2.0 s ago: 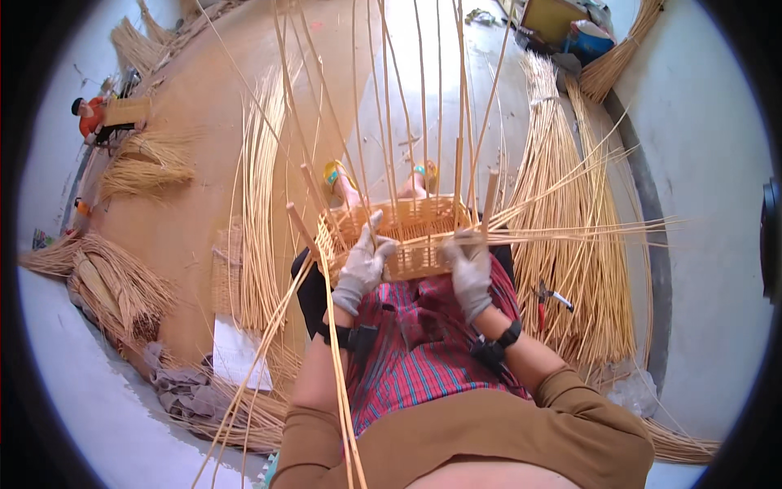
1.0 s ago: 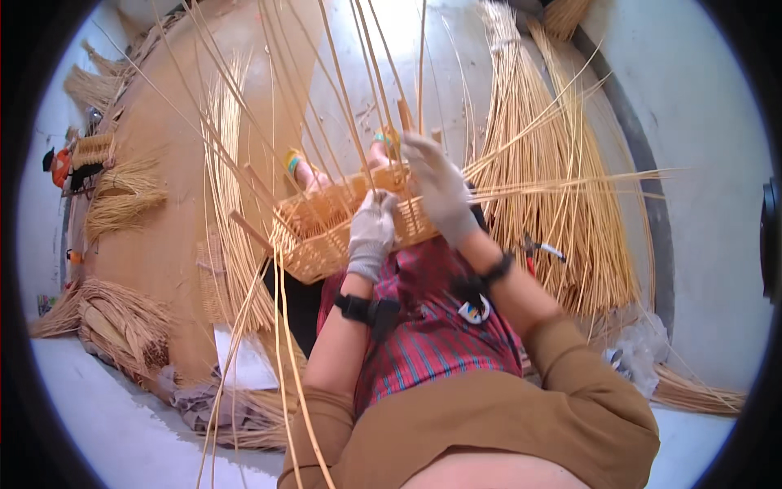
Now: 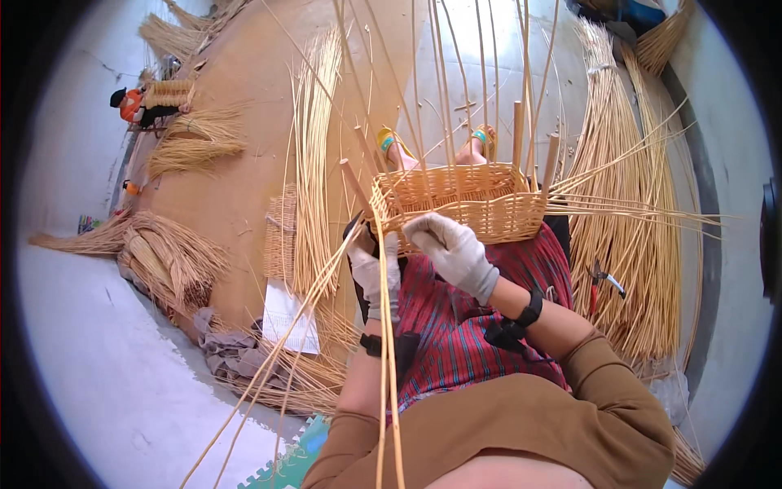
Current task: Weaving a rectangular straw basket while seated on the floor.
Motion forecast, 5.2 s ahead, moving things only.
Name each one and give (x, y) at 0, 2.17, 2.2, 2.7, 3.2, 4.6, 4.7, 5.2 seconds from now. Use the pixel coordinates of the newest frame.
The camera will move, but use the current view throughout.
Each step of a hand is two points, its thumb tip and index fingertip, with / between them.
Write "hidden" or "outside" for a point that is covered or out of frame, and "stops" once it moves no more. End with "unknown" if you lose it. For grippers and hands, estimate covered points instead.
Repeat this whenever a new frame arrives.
left hand: (393, 235)/(368, 225) (423, 206)/(423, 205) (423, 204)/(423, 203) (455, 197)/(451, 194) (472, 185)/(459, 182) (527, 215)/(527, 168) (531, 216)/(530, 172) (520, 158)/(516, 141)
right hand: (416, 241)/(410, 229) (496, 190)/(503, 171) (503, 197)/(506, 181) (531, 198)/(535, 195) (556, 197)/(554, 188) (586, 181)/(589, 158) (532, 229)/(527, 211) (523, 191)/(535, 185)

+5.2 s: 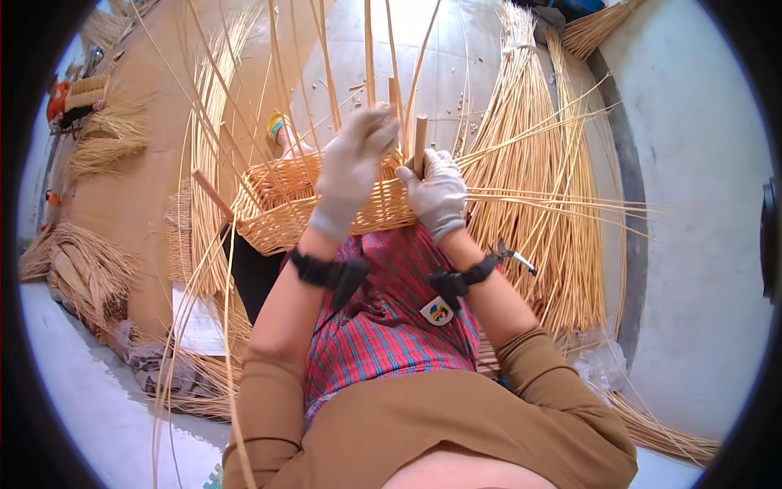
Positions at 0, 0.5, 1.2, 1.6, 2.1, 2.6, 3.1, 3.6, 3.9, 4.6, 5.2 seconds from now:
rectangular woven straw basket: (324, 199) (340, 191) (329, 195) (334, 194) (330, 193) (335, 190) (334, 193) (346, 188) stops
left hand: (386, 136)/(386, 118) (263, 231)/(258, 224) (261, 225)/(267, 195) (271, 205)/(264, 197) (258, 226)/(247, 217) (319, 180)/(310, 174) (371, 192)/(391, 164) (270, 221)/(243, 199) (268, 217)/(246, 194) (267, 219)/(258, 209) (261, 228)/(247, 211)
right hand: (402, 173)/(417, 165) (429, 153)/(443, 150) (278, 290)/(281, 281) (262, 140)/(259, 111) (399, 191)/(395, 182) (405, 142)/(426, 111) (483, 193)/(483, 177) (247, 136)/(294, 132) (256, 124)/(292, 122) (265, 139)/(271, 123) (251, 139)/(258, 103)

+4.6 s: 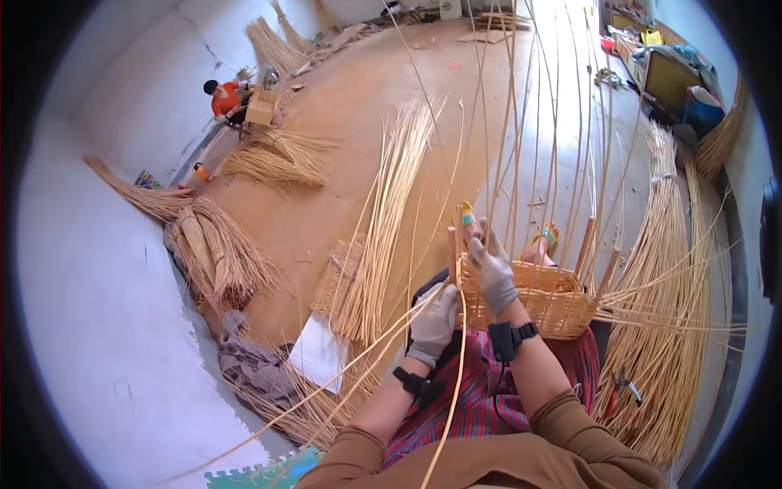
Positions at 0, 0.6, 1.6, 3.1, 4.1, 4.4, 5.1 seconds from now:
left hand: (458, 302)/(453, 291) (450, 307)/(445, 290) (464, 300)/(465, 275) (550, 321)/(565, 301) (458, 292)/(458, 284) (457, 290)/(456, 283) (508, 279)/(498, 278)
right hand: (477, 237)/(479, 223) (491, 240)/(502, 214) (531, 296)/(528, 292) (601, 291)/(603, 278) (534, 294)/(530, 290) (482, 229)/(497, 194) (556, 240)/(572, 211)

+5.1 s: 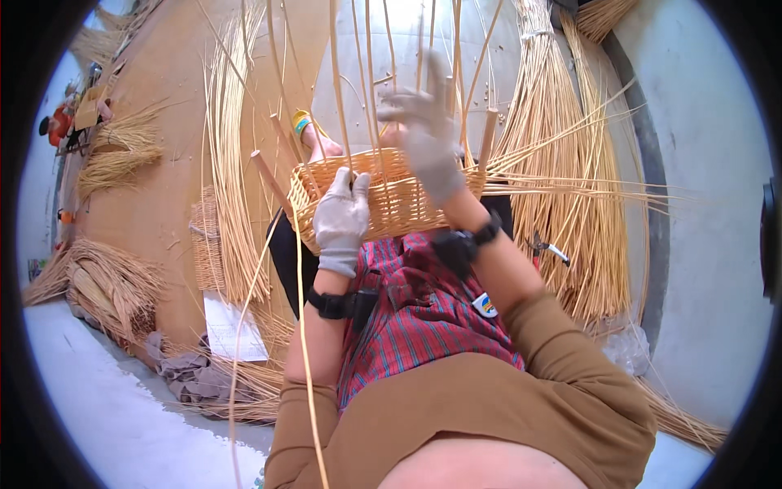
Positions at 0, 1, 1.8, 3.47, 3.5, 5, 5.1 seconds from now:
left hand: (362, 180)/(351, 182) (315, 222)/(292, 197) (343, 229)/(332, 186) (452, 114)/(449, 92) (472, 99)/(469, 78) (307, 194)/(293, 183) (303, 199)/(281, 183)
right hand: (405, 119)/(419, 78) (353, 324)/(339, 314) (334, 98)/(321, 59) (458, 161)/(473, 160) (461, 157)/(475, 159) (409, 181)/(410, 162) (437, 184)/(435, 179)

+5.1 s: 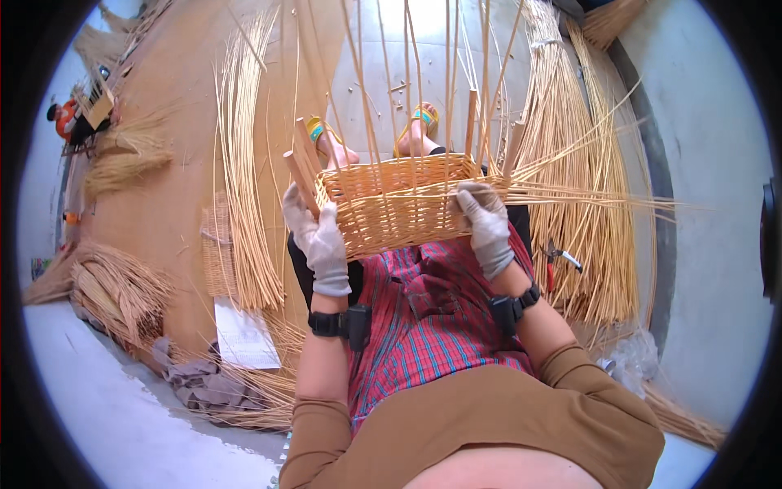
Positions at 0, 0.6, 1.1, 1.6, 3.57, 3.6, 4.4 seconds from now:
rectangular woven straw basket: (406, 204) (415, 200) (416, 203) (430, 201) (405, 209) (404, 209) (402, 216)
left hand: (327, 206)/(305, 189) (389, 188)/(374, 176) (448, 210)/(459, 175) (267, 183)/(296, 173) (296, 198)/(319, 183) (288, 203)/(316, 185) (403, 273)/(387, 248)
right hand: (461, 192)/(458, 188) (483, 162)/(492, 139) (548, 198)/(548, 174) (527, 133)/(528, 117) (378, 233)/(373, 204) (389, 242)/(382, 214) (448, 252)/(442, 211)

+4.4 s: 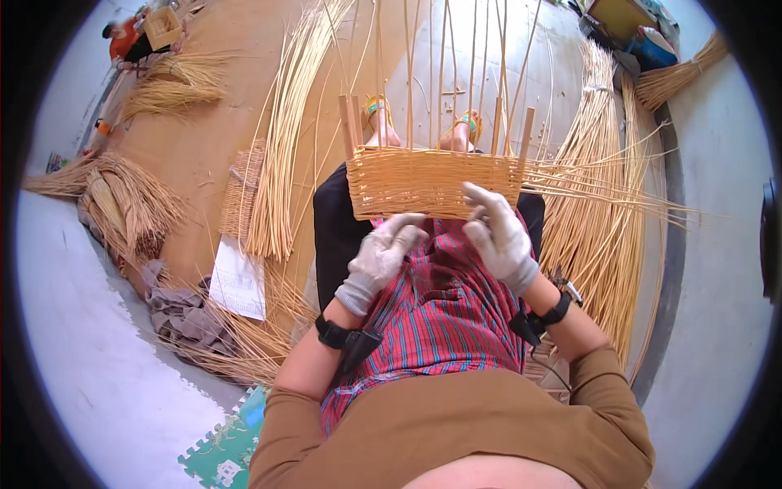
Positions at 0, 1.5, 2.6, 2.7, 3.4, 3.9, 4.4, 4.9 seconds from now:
rectangular woven straw basket: (434, 183) (426, 182) (548, 219) (554, 218) (509, 165) (480, 125) (454, 126) (447, 131)
left hand: (418, 242)/(409, 217) (307, 106)/(327, 105) (551, 327)/(532, 324) (555, 325)/(533, 318) (399, 81)/(371, 43) (544, 102)/(541, 71) (537, 145)/(539, 104) (464, 104)/(453, 71)
right hand: (466, 228)/(471, 189) (518, 144)/(526, 151) (640, 179)/(622, 184) (641, 181)/(623, 185) (634, 144)/(624, 148) (577, 97)/(580, 112) (559, 80)/(567, 97) (565, 84)/(574, 98)

